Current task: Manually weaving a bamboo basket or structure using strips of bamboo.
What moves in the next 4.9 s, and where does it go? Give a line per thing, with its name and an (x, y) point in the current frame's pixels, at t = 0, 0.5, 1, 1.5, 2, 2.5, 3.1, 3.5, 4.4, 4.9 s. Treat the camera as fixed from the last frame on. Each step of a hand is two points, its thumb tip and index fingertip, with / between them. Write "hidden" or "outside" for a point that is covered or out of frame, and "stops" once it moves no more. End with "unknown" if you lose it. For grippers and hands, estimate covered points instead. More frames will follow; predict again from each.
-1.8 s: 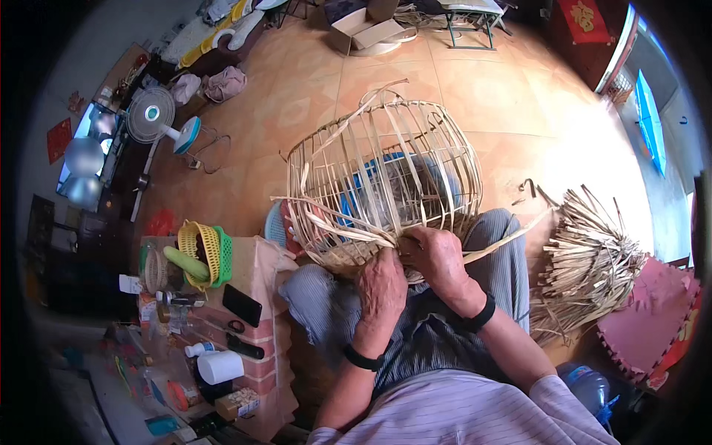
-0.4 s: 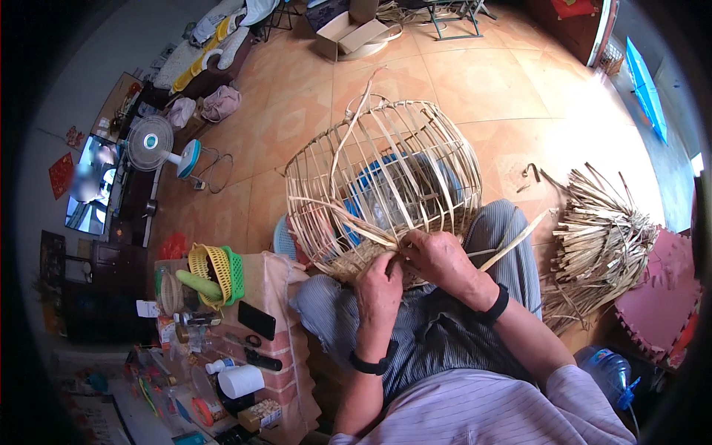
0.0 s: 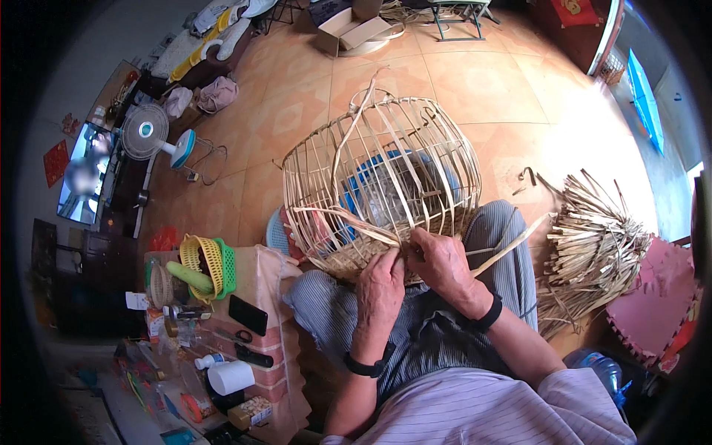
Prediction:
bamboo basket frame: (382, 185) (381, 184) (370, 190) (367, 192) (370, 192) (379, 186) stops
long flat weaving strip: (362, 226) (357, 225) (368, 219) (373, 221) (385, 237) (360, 235) (390, 239) (380, 228) (428, 236) (412, 243)
right hand: (409, 253)/(417, 245) (407, 255)/(410, 237) (407, 256)/(412, 241) (423, 242)/(426, 237) (429, 254)/(430, 237) (405, 257)/(410, 242) (445, 254)/(448, 240) (421, 259)/(436, 247) (486, 235)/(486, 242) (455, 257)/(460, 253)

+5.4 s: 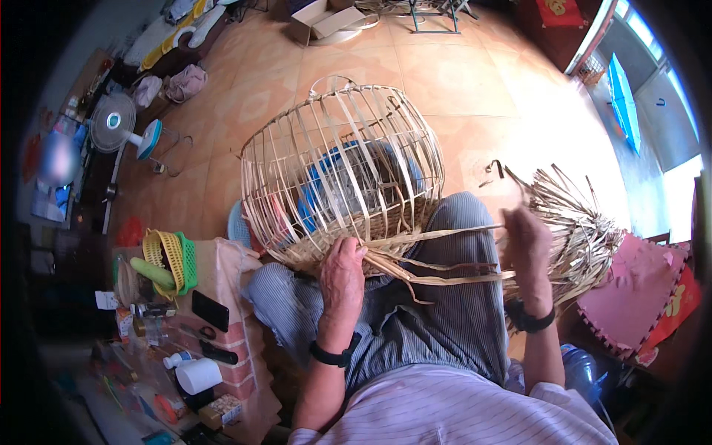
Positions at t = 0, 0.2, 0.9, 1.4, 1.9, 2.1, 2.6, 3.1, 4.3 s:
long flat weaving strip: (445, 233) (474, 236) (445, 251) (459, 243) (458, 234) (464, 238) (453, 239) (448, 238) (446, 236)
long flat weaving strip: (451, 280) (451, 280) (451, 280) (451, 280) (451, 280) (451, 280) (451, 280) (451, 280) (469, 283)
left hand: (362, 250)/(355, 247) (362, 251)/(354, 246) (332, 259)/(332, 237) (356, 262)/(351, 236) (353, 257)/(350, 240) (349, 254)/(349, 238) (341, 254)/(349, 244) (331, 248)/(338, 236) (352, 258)/(363, 241)
right hand: (500, 218)/(507, 227) (408, 252)/(407, 240) (418, 253)/(418, 241) (388, 244)/(392, 232) (405, 258)/(404, 250) (407, 257)/(410, 253) (399, 265)/(409, 253) (381, 269)/(389, 257) (407, 268)/(404, 257)

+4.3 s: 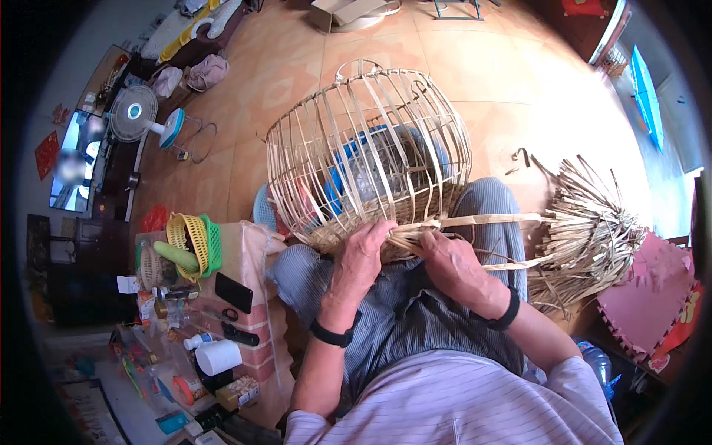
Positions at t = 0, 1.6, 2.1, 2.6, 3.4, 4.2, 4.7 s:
long flat weaving strip: (473, 220) (477, 250) stops
long flat weaving strip: (495, 267) (425, 150) (382, 99) (370, 124) (363, 153) (363, 152) (375, 193)
left hand: (379, 241)/(391, 224) (397, 237)/(388, 221) (391, 233)/(383, 224) (392, 229)/(385, 225) (400, 240)/(394, 230) (394, 239)/(396, 231) (396, 232)/(394, 224)
right hand: (433, 252)/(430, 241) (406, 223)/(406, 212) (396, 219)/(399, 207) (394, 218)/(404, 206) (413, 225)/(403, 210) (411, 223)/(415, 212) (426, 225)/(443, 223)

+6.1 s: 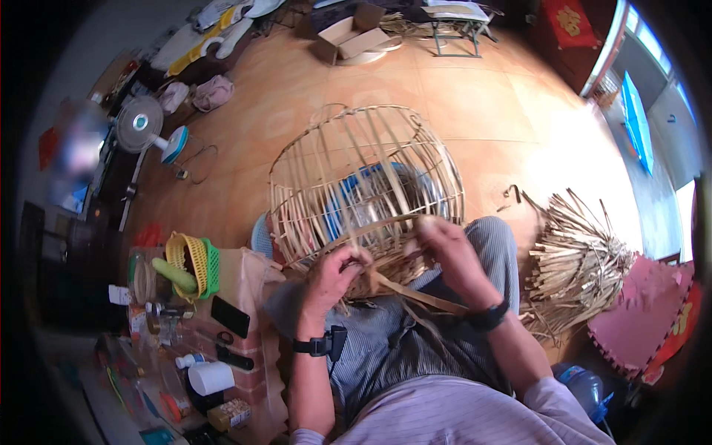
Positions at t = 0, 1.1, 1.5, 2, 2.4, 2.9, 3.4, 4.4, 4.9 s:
bamboo basket frame: (366, 198) (352, 207) (359, 203) stops
long flat weaving strip: (384, 222) (448, 252) (421, 249) (451, 237) (451, 235) (453, 235) (458, 232) (467, 247) (470, 243)
left hand: (362, 264)/(367, 260) (358, 286)/(354, 255) (355, 283)/(350, 252) (337, 271)/(331, 256) (349, 268)/(342, 265) (345, 271)/(338, 270) (347, 287)/(341, 262) (363, 270)/(370, 251) (373, 273)/(376, 255)
right hand: (415, 229)/(409, 245) (506, 246)/(494, 257) (443, 262)/(445, 242) (389, 276)/(390, 260) (386, 274)/(391, 261) (395, 271)/(393, 260) (396, 269)/(396, 260) (396, 277)/(397, 267) (409, 266)/(415, 251)

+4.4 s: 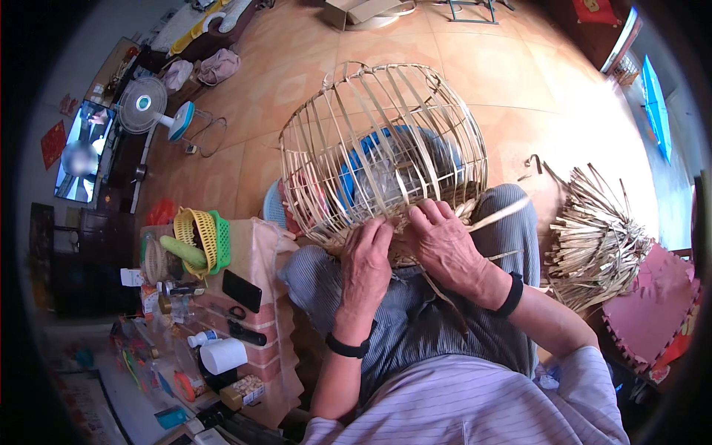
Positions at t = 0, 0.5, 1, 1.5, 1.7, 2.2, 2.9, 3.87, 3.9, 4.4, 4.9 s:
bamboo basket frame: (383, 161) (381, 163) (379, 165) (381, 163) (380, 163) (380, 162) (368, 166) stops
long flat weaving strip: (416, 256) (416, 256) (477, 271) (438, 249) (429, 229) (458, 205) (410, 224) (372, 228) (371, 227) (390, 235) (375, 216)
long flat weaving strip: (493, 217) (496, 212) (468, 216) (473, 218) (506, 212) stops
left hand: (381, 239)/(389, 218) (392, 243)/(396, 223) (394, 240)/(397, 224) (399, 249)/(401, 228) (406, 245)/(400, 227) (399, 235)/(396, 226) (412, 243)/(403, 222) (426, 249)/(408, 221) (428, 250)/(408, 221) (417, 230)/(409, 225) (416, 228)/(411, 227)
right hand: (417, 246)/(418, 235) (432, 235)/(438, 219) (442, 257)/(447, 251) (445, 251)/(444, 269) (460, 229)/(440, 248) (409, 247)/(410, 223) (409, 214)/(403, 206) (422, 218)/(415, 198) (424, 217)/(420, 196) (457, 206)/(466, 197) (430, 246)/(436, 230)

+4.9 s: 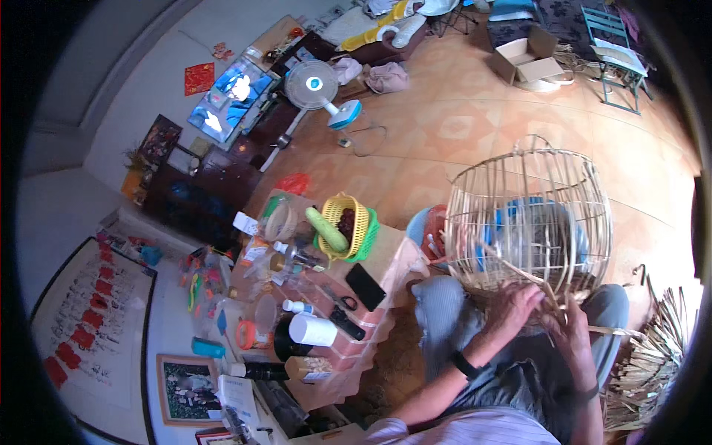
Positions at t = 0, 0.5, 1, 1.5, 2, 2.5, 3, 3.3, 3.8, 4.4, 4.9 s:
long flat weaving strip: (523, 273) (539, 270) (597, 298) (598, 292) (590, 292) (595, 295) (590, 293) (592, 293) (621, 291) stops
long flat weaving strip: (609, 330) (609, 330) (609, 330) (599, 335) (564, 324) (589, 341) (569, 347) (575, 339) (625, 258) (588, 247) (598, 270)
left hand: (542, 295)/(538, 293) (519, 290)/(534, 281) (535, 296)/(543, 283) (534, 292)/(542, 281) (534, 292)/(542, 283) (526, 304)/(545, 289) (523, 308)/(546, 291) (537, 310)/(548, 290) (540, 296)/(536, 286) (538, 292)/(532, 287) (541, 311)/(547, 277)
right hand: (547, 314)/(556, 303) (576, 306)/(566, 325) (652, 307)/(639, 303) (540, 332)/(553, 316) (560, 337)/(556, 347) (582, 330)/(576, 333) (556, 317)/(534, 323) (565, 309)/(547, 316) (662, 309)/(652, 314) (560, 274)/(556, 265) (572, 274)/(566, 282)

